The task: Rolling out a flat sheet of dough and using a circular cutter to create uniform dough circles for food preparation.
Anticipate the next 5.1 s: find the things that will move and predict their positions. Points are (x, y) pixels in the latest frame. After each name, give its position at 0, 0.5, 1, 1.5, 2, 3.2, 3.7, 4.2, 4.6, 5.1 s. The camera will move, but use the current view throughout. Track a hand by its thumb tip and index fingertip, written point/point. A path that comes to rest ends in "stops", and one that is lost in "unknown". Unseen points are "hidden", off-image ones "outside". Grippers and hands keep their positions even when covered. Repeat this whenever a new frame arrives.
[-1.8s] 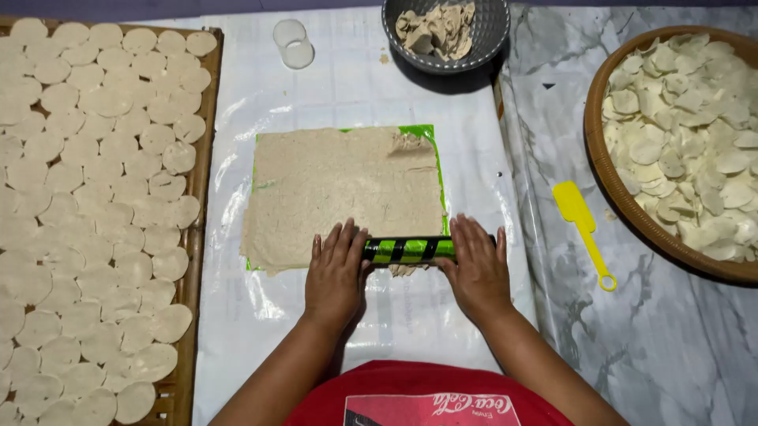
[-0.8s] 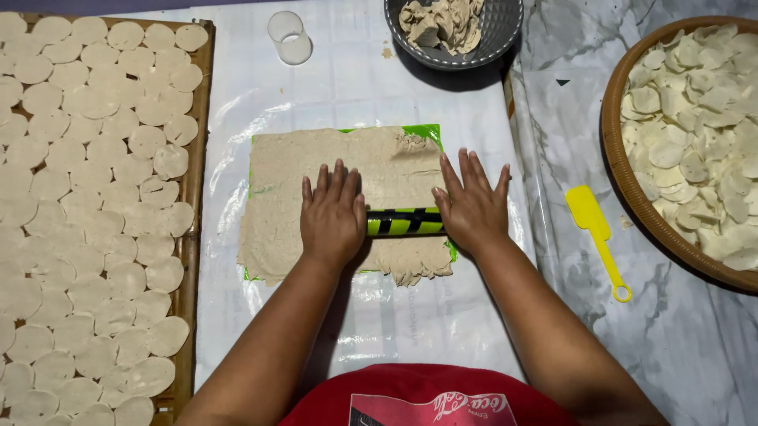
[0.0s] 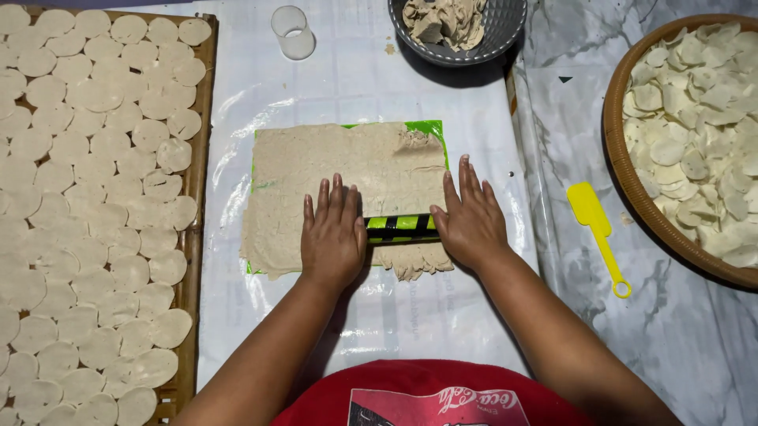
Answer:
green and black striped rolling pin: (403, 227) (401, 261) (402, 294) (401, 240) (399, 171) (403, 182) (406, 143) (404, 126) (406, 124) (410, 115)
left hand: (359, 221)/(350, 187) (360, 282)/(351, 244) (343, 307)/(349, 281) (359, 253)/(344, 217) (352, 144)/(338, 108) (363, 210)/(353, 174) (370, 123)/(359, 101) (364, 85)/(355, 55) (364, 80)/(353, 52) (370, 88)/(363, 62)
right hand: (434, 207)/(450, 172) (441, 268)/(459, 224) (468, 296)/(451, 276) (436, 253)/(459, 213) (432, 138)/(445, 131) (438, 212)/(455, 173) (438, 124)/(453, 108) (435, 89)/(451, 70) (449, 77)/(460, 89) (440, 137)/(447, 110)

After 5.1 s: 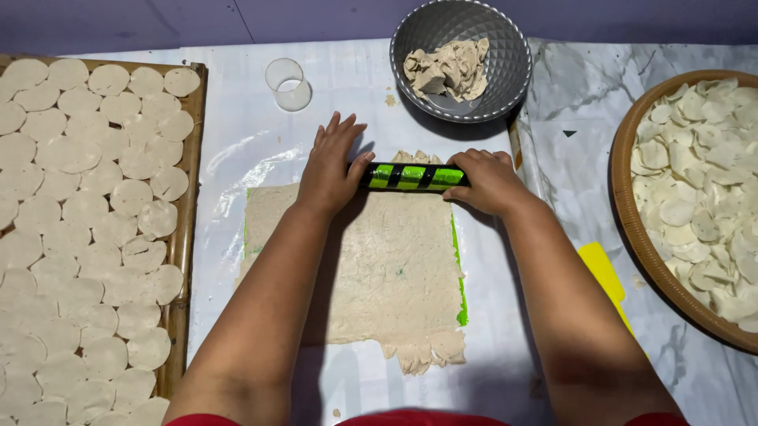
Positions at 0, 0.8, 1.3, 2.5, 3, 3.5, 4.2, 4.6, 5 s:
green and black striped rolling pin: (413, 178) (413, 219) (412, 216) (401, 229) (407, 184) (407, 189) (411, 184) (409, 218) (415, 196)
left hand: (371, 154)/(363, 126) (372, 214)/(359, 182) (374, 207)/(365, 173) (361, 240)/(368, 212) (376, 202)/(376, 167) (378, 188)/(368, 159) (377, 158)/(366, 132) (380, 233)/(368, 195) (389, 184)/(375, 156)
right hand: (444, 199)/(450, 169) (446, 209)/(471, 180) (442, 210)/(463, 177) (425, 190)/(424, 181) (435, 185)/(443, 160) (429, 185)/(447, 157) (437, 157)/(445, 139) (432, 235)/(452, 193) (434, 183)/(455, 153)

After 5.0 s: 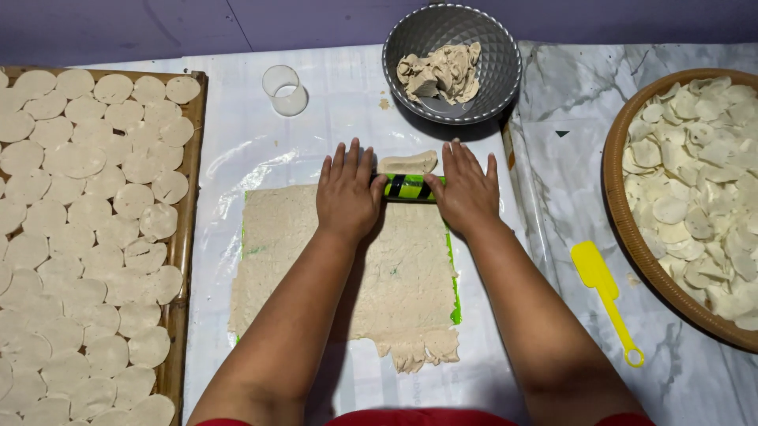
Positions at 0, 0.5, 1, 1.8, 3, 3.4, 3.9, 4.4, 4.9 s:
green and black striped rolling pin: (409, 187) (405, 210) (402, 239) (398, 184) (396, 193) (397, 179) (397, 213) (390, 205) (389, 207)
left hand: (383, 175)/(368, 148) (376, 229)/(368, 194) (393, 257)/(384, 224) (382, 202)/(374, 164) (374, 183)/(362, 153) (378, 186)/(365, 149) (356, 230)/(349, 197) (347, 182)/(336, 154) (345, 189)/(332, 157)
right hand: (427, 174)/(448, 144) (432, 224)/(446, 189) (411, 167)/(402, 148) (429, 175)/(443, 180) (426, 175)/(445, 147) (419, 188)/(440, 168) (430, 235)/(441, 201) (421, 179)/(441, 155) (419, 190)/(437, 157)

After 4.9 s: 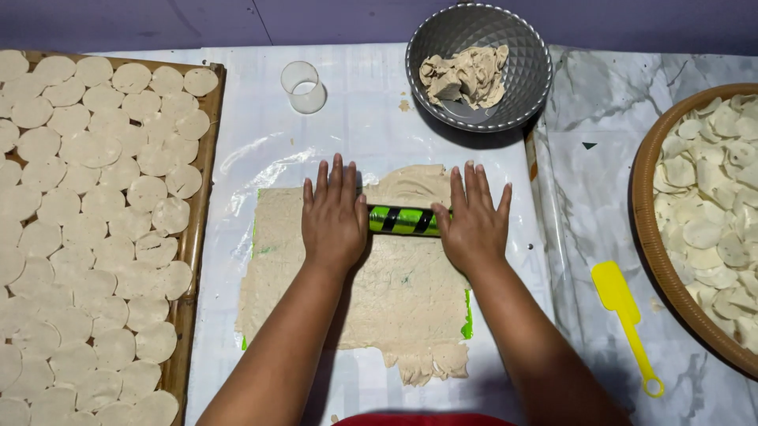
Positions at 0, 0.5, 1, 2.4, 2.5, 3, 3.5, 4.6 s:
green and black striped rolling pin: (405, 220) (407, 220) (402, 180) (365, 185) (366, 185) (411, 269) (428, 212) (421, 190)
left hand: (361, 199)/(349, 165) (357, 225)/(343, 191) (356, 143)/(338, 116) (321, 148)/(301, 121) (325, 144)/(303, 118) (379, 288)/(376, 255) (395, 174)/(390, 143) (389, 160)/(378, 136)
right hand: (437, 203)/(457, 170) (422, 230)/(448, 193) (425, 144)/(434, 126) (375, 154)/(388, 147) (375, 196)/(391, 175) (447, 290)/(450, 254) (453, 171)/(474, 144) (447, 165)/(473, 161)

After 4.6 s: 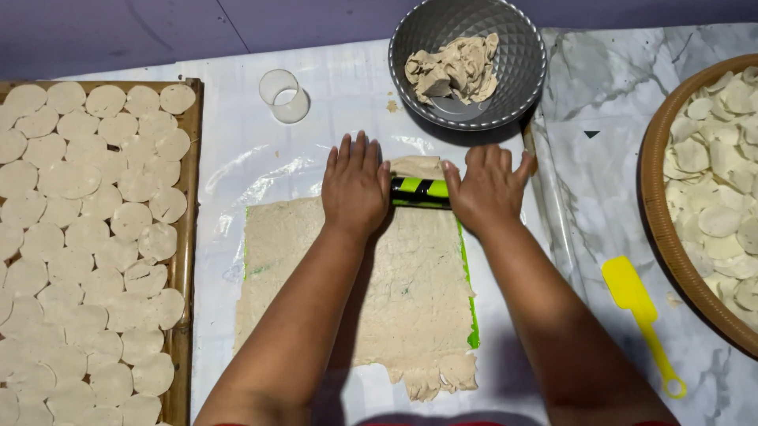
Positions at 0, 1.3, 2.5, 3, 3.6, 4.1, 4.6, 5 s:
green and black striped rolling pin: (420, 192) (409, 330) (356, 324) (353, 369) (343, 348) (320, 318) stops
yellow plastic spatula: (642, 317) (642, 317) (642, 317) (642, 317) (633, 329) (622, 332) (497, 406) (467, 406)
left hand: (385, 163)/(372, 138) (366, 304)/(349, 263) (314, 300)/(305, 284) (323, 377)/(301, 343) (303, 397)/(287, 375) (353, 395)/(346, 374) outside outside
right hand: (446, 164)/(473, 157) (431, 314)/(435, 274) (376, 303)/(376, 270) (379, 378)/(381, 329) (610, 346)/(634, 321) (627, 358)/(624, 322) (492, 419)/(493, 408) (461, 411)/(457, 403)

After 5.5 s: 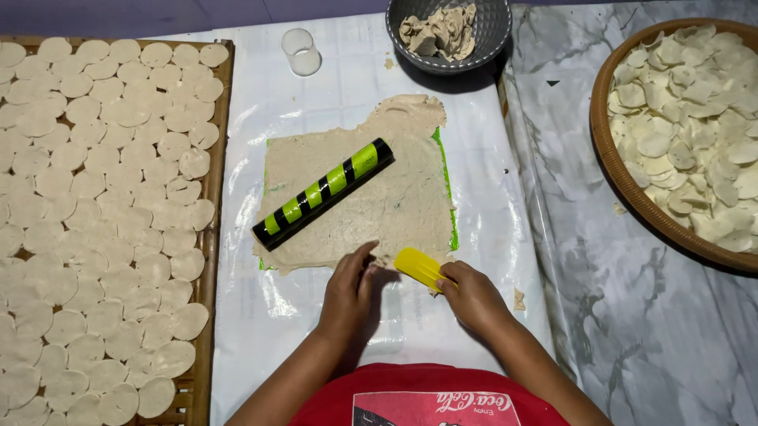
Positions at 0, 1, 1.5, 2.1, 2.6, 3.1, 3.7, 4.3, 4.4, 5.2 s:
green and black striped rolling pin: (323, 194) (323, 194) (313, 191) (407, 182) (408, 153) (404, 170) (416, 189) (420, 209) (422, 214) (412, 269)
yellow plastic spatula: (445, 283) (580, 233) (592, 242) stops
small dough scrap: (383, 260) (427, 178) (427, 178) hidden hidden hidden hidden hidden hidden hidden
left hand: (374, 269)/(376, 246) (406, 180)/(408, 154) (317, 209)/(297, 180) (405, 196)/(396, 161) (394, 112)/(382, 89) (393, 168)/(382, 139) (389, 158)/(375, 127) (396, 167)/(373, 135) (395, 170)/(373, 138) (371, 279)/(373, 247)
right hand: (440, 281)/(441, 276) (573, 243)/(579, 212) (499, 213)/(501, 188) (443, 204)/(452, 161) (448, 113)/(456, 97) (447, 172)/(463, 139) (447, 156)/(450, 132) (455, 157)/(462, 131) (452, 166)/(458, 144) (462, 291)/(452, 251)

